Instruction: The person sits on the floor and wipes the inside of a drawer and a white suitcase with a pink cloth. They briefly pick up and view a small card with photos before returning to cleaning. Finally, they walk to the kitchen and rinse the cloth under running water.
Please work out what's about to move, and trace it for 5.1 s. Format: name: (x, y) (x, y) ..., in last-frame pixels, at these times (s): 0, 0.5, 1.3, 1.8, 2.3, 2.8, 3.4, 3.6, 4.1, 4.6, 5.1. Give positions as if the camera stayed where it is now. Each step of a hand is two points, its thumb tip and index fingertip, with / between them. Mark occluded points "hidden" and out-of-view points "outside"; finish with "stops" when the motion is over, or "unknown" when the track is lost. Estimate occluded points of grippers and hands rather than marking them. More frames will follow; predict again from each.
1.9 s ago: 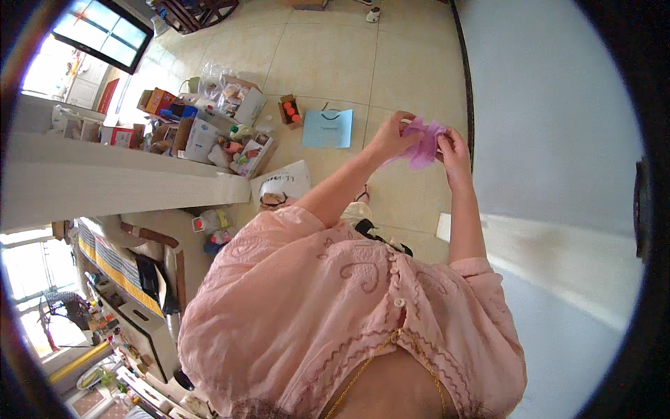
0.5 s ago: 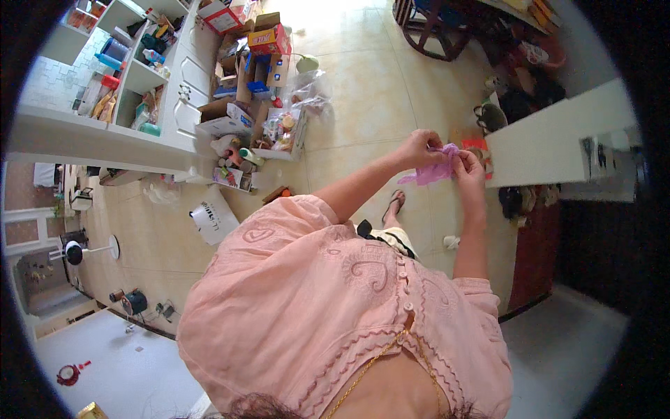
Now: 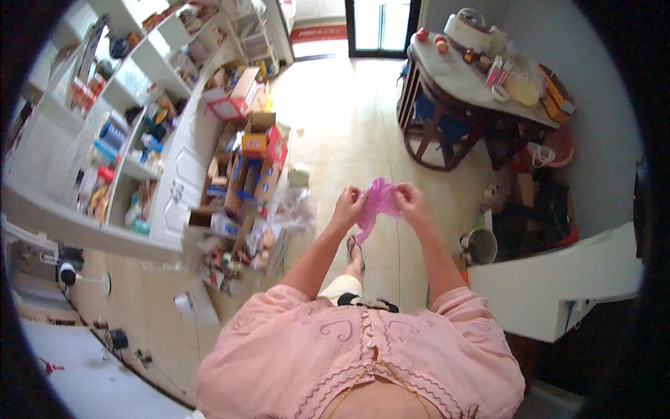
pink-purple cloth: (378, 201) (376, 92) (335, 24) (333, 5) outside outside outside outside outside outside outside
left hand: (367, 193)/(362, 195) (377, 82)/(376, 85) (336, 20)/(335, 24) outside/(329, 0) outside outside outside outside outside outside outside
right hand: (395, 192)/(394, 189) (380, 89)/(378, 88) (343, 18)/(340, 21) (339, 6)/(337, 10) outside outside outside outside outside outside outside

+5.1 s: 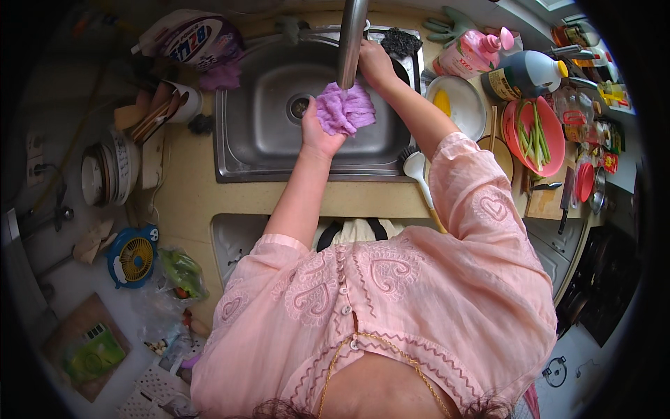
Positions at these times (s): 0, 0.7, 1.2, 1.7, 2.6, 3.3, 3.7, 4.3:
left hand: (313, 97)/(336, 88) (336, 101)/(349, 94) (323, 97)/(338, 97) (332, 95)/(349, 90) (323, 88)/(342, 97) (339, 99)/(351, 97) (336, 101)/(349, 93) (340, 89)/(345, 94)
right hand: (351, 54)/(356, 51) (341, 93)/(346, 94) (327, 105)/(329, 95) (340, 98)/(342, 85) (346, 111)/(350, 101) (342, 98)/(347, 93) (340, 97)/(346, 86) (365, 105)/(366, 100)

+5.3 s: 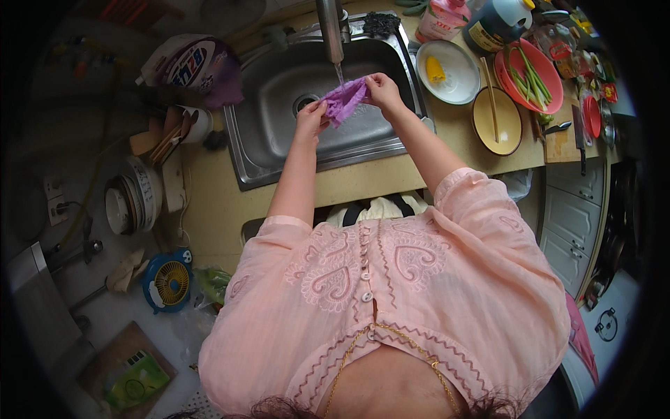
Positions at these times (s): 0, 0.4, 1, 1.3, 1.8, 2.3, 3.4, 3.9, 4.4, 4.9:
pink-purple cloth: (343, 101) (333, 89) (345, 106) (342, 99) (345, 97) (343, 95) (334, 98) (333, 84) (342, 91) (343, 100)
left hand: (327, 102)/(332, 100) (325, 86)/(336, 90) (336, 85)/(349, 87) (317, 97)/(319, 99) (328, 87)/(344, 88) (335, 86)/(348, 79) (295, 95)/(318, 92) (325, 82)/(342, 77) (335, 80)/(341, 89) (331, 84)/(338, 84)
right hand: (366, 78)/(363, 81) (327, 94)/(332, 97) (342, 77)/(345, 84) (363, 81)/(361, 84) (325, 111)/(332, 111) (330, 92)/(329, 81) (333, 90)/(333, 90) (337, 89)/(335, 81) (350, 48)/(350, 39) (340, 34)/(344, 31)

